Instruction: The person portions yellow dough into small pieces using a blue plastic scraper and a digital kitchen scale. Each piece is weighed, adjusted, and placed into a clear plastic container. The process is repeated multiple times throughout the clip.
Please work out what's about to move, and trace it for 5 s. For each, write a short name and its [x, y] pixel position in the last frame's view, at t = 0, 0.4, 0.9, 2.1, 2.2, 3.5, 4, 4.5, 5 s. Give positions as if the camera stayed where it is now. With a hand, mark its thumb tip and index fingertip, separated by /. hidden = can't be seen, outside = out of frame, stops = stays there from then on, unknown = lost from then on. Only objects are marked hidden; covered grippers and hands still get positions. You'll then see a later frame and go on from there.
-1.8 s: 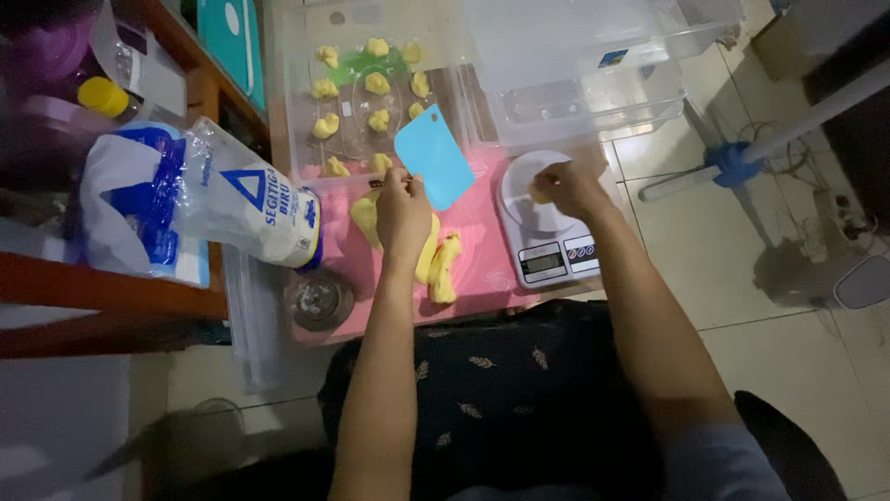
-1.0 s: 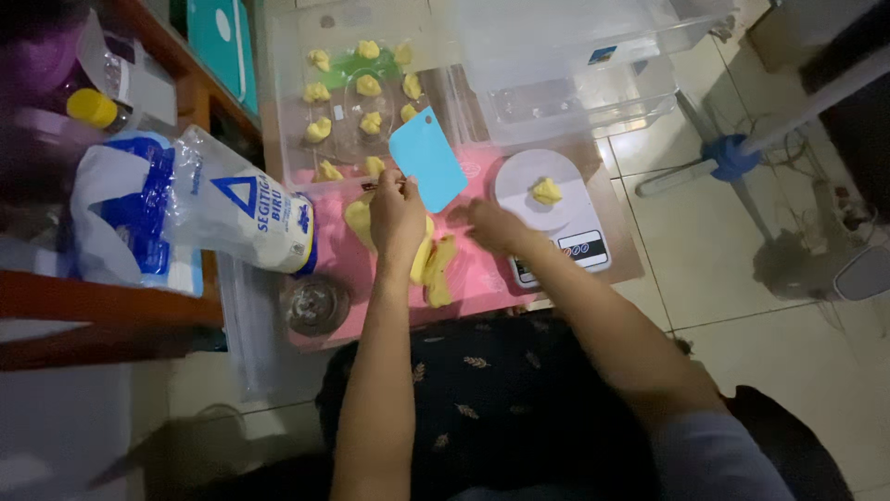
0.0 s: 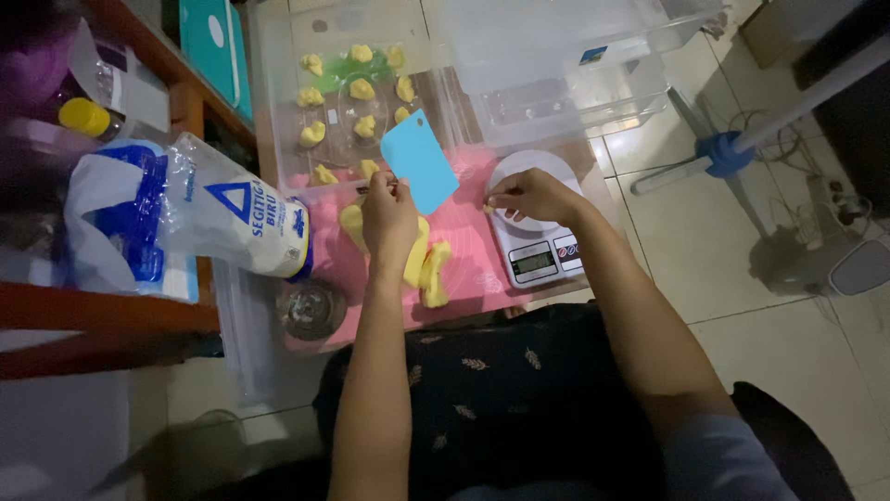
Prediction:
blue plastic scraper: [419, 161] [423, 158] [420, 161] [434, 191] [454, 212] [465, 213] [467, 216] [462, 213] [469, 216]
large clear plastic container: [573, 31] [573, 31] [573, 31] [573, 31] [573, 31] [573, 31] [583, 13] [585, 51] [585, 51]
small yellow dough piece: [541, 190] [541, 190] [541, 190] [536, 192] [536, 191] [501, 105] stops
left hand: [403, 181]/[398, 182] [407, 180]/[402, 181] [404, 179]/[400, 181] [412, 202]/[410, 201] [427, 219]/[425, 213] [445, 215]/[444, 216] [446, 217]/[442, 220] [442, 212]/[437, 214] [430, 257]/[430, 256]
right hand: [489, 202]/[489, 199] [473, 216]/[470, 206] [461, 230]/[460, 222] [527, 196]/[523, 187] [528, 193]/[526, 187] [502, 37]/[519, 31] [567, 96]/[565, 98] [556, 136]/[555, 101] [463, 217]/[471, 199]

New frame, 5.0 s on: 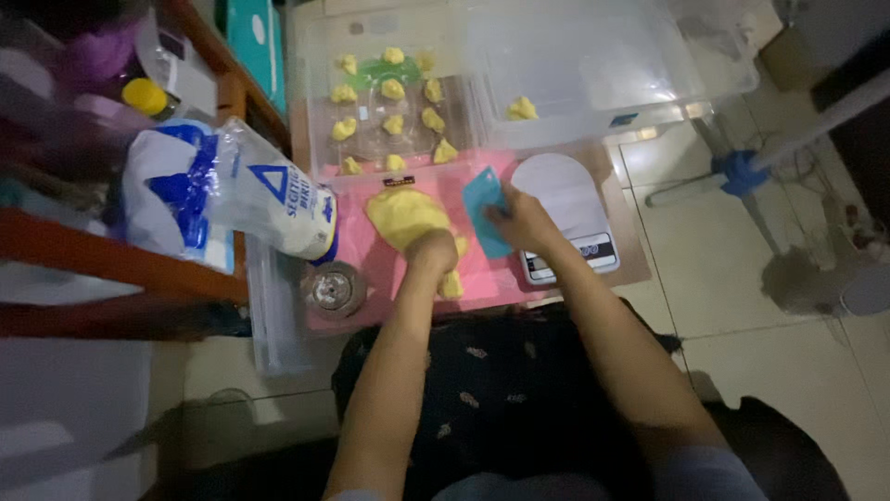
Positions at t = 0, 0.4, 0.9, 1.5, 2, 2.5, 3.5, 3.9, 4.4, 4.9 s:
blue plastic scraper: [488, 212] [475, 236] [455, 238] [454, 180] [460, 170] [465, 174] [444, 175] [436, 174] stops
small yellow dough piece: hidden hidden hidden [479, 232] [518, 213] [553, 196] [556, 195] [556, 195] [550, 196] [525, 105]
left hand: [447, 251]/[446, 250] [455, 273]/[459, 261] [445, 277]/[453, 273] [438, 183]/[433, 186] [440, 178]/[436, 184] [447, 180]/[446, 187] [427, 177]/[417, 177] [419, 175]/[409, 176] stops
right hand: [482, 212]/[490, 196] [474, 232]/[479, 220] [466, 254]/[463, 234] [495, 167]/[477, 190] [508, 195]/[511, 194] [554, 196]/[563, 189] [582, 177]/[584, 174] [580, 178]/[582, 175] [558, 182]/[564, 184] [551, 121]/[536, 79]

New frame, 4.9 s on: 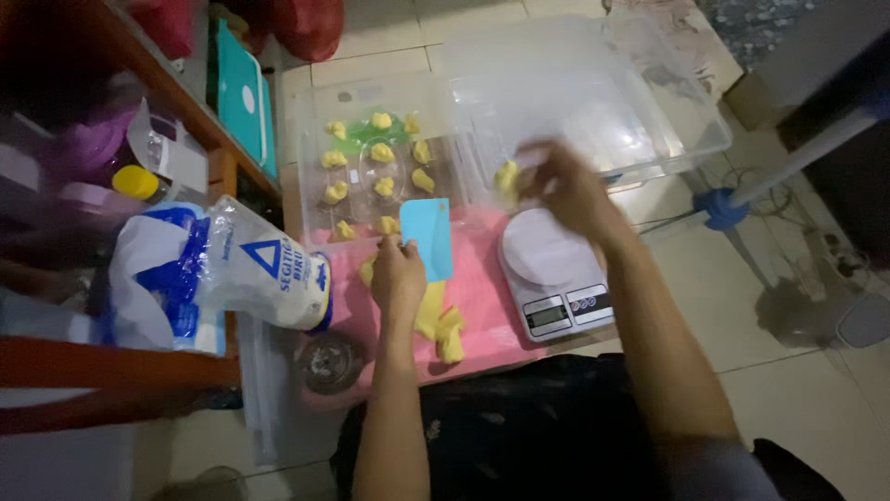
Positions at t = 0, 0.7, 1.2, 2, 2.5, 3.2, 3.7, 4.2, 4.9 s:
blue plastic scraper: [426, 239] [436, 241] [413, 233] [418, 251] [472, 266] [455, 283] [467, 268] [423, 259] [439, 263]
small yellow dough piece: [510, 181] [486, 140] stops
small yellow dough piece: hidden hidden hidden hidden hidden hidden hidden [470, 297] [530, 248]
strip of yellow dough: [449, 335] [449, 335] [445, 335] [460, 315] stops
left hand: [408, 244]/[404, 245] [416, 244]/[414, 247] [396, 245]/[392, 244] [398, 255]/[393, 254] [450, 282]/[447, 287] [442, 322]/[443, 316] [454, 276]/[450, 285] [406, 249]/[397, 249] [421, 249]/[410, 249]
right hand: [537, 194]/[519, 155] [499, 122]/[497, 123] [450, 326]/[451, 311] [470, 304]/[476, 296] [474, 260]/[479, 248] [464, 296]/[462, 284] [467, 269]/[472, 247] [477, 295]/[469, 291] [518, 272]/[518, 241]

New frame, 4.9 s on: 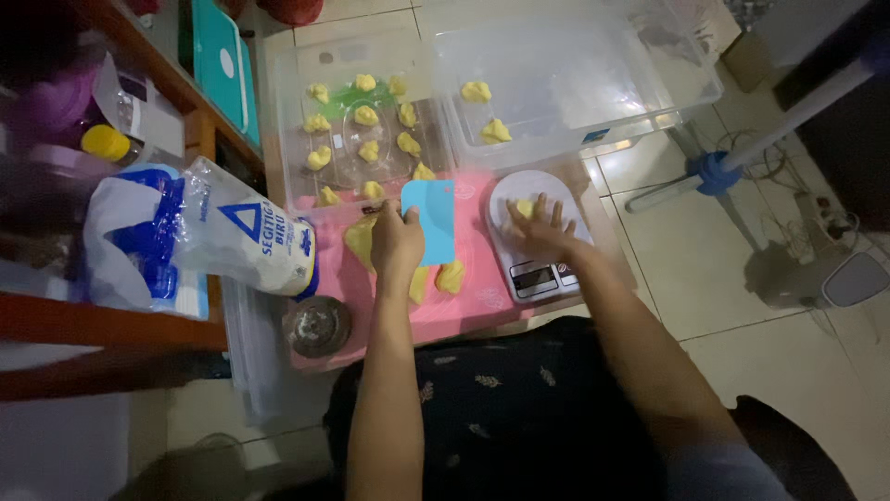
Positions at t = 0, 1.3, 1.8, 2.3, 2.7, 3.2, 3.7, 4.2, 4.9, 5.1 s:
blue plastic scraper: [428, 221] [456, 228] [482, 226] [479, 240] [461, 248] [470, 231] [458, 248] [442, 248] [469, 237] [462, 219]
left hand: [410, 207]/[399, 208] [435, 220]/[428, 228] [446, 274]/[447, 265] [448, 298]/[454, 291] [445, 294]/[454, 289] [453, 257]/[445, 252] [448, 293]/[448, 289] [440, 291]/[444, 292] [424, 248]/[429, 236] [438, 241]/[431, 236]
right hand: [509, 233]/[509, 202] [466, 230]/[470, 232] [489, 223]/[491, 215] [483, 234]/[485, 226] [473, 255]/[471, 244] [476, 228]/[481, 228] [469, 248]/[467, 243] [459, 268]/[456, 252] [478, 237]/[473, 222] [472, 220]/[474, 211]

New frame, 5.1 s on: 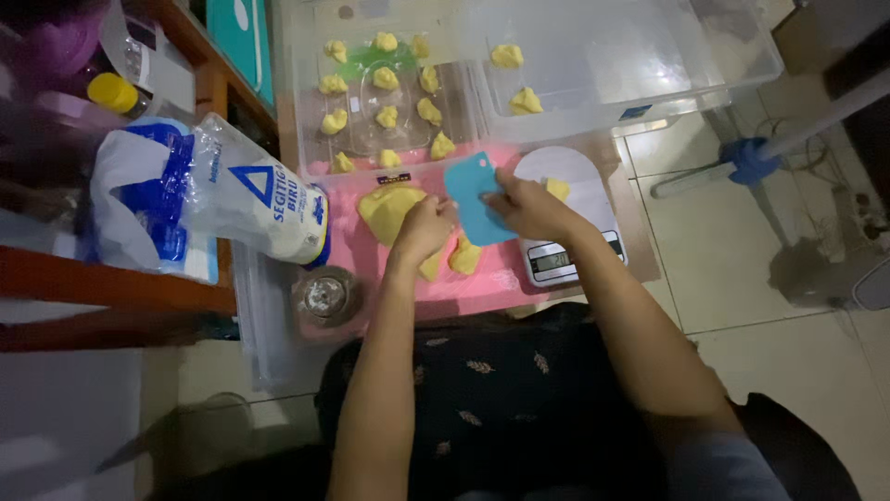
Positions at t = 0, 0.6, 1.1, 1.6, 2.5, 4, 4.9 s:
blue plastic scraper: [480, 199] [431, 153] [443, 150] [436, 151] [434, 150] [417, 138] [464, 160]
small yellow dough piece: [556, 189] [556, 189] [552, 194] [552, 194] [552, 194] [499, 12] [491, 4]
left hand: [452, 221]/[445, 215] [407, 173]/[409, 170] [419, 171]/[422, 165] [414, 175]/[421, 169] [412, 172]/[418, 167] [396, 161]/[405, 157] [436, 173]/[443, 169]
right hand: [490, 200]/[493, 192] [445, 235]/[444, 218] [551, 187]/[553, 180] [566, 168]/[568, 171] [562, 174]/[567, 180] [512, 7]/outside [488, 159]/[494, 110]

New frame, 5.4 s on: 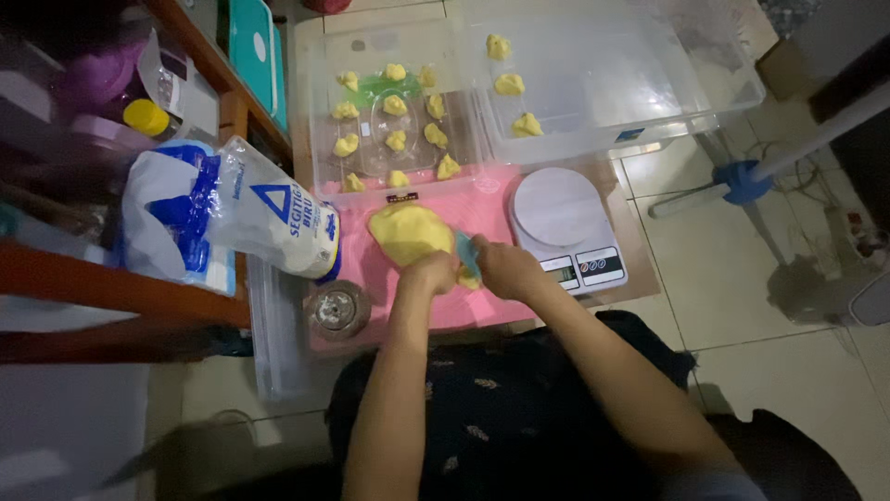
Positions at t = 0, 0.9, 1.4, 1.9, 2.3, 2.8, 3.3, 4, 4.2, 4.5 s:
blue plastic scraper: [467, 255] [486, 219] [446, 197] [464, 201] [473, 207] [471, 220] [459, 230] stops
small yellow dough piece: hidden hidden [477, 248] [544, 205] [554, 204] [554, 204] [550, 201] [579, 99] [575, 111] [577, 126]
left hand: [445, 279]/[446, 278] [456, 254]/[453, 258] [435, 208]/[427, 214] [449, 209]/[442, 217] [459, 214]/[450, 222] [455, 227]/[443, 236] [447, 236]/[435, 241] [434, 235]/[438, 238] [438, 234]/[434, 237] [442, 238]/[438, 239]
right hand: [484, 263]/[480, 247] [492, 227]/[496, 202] [475, 249]/[470, 247] [527, 224]/[537, 196] [515, 206]/[506, 204] [492, 225]/[498, 229] [547, 212]/[542, 190] [585, 94]/[573, 75] [584, 119]/[578, 98] [578, 114]/[586, 106]

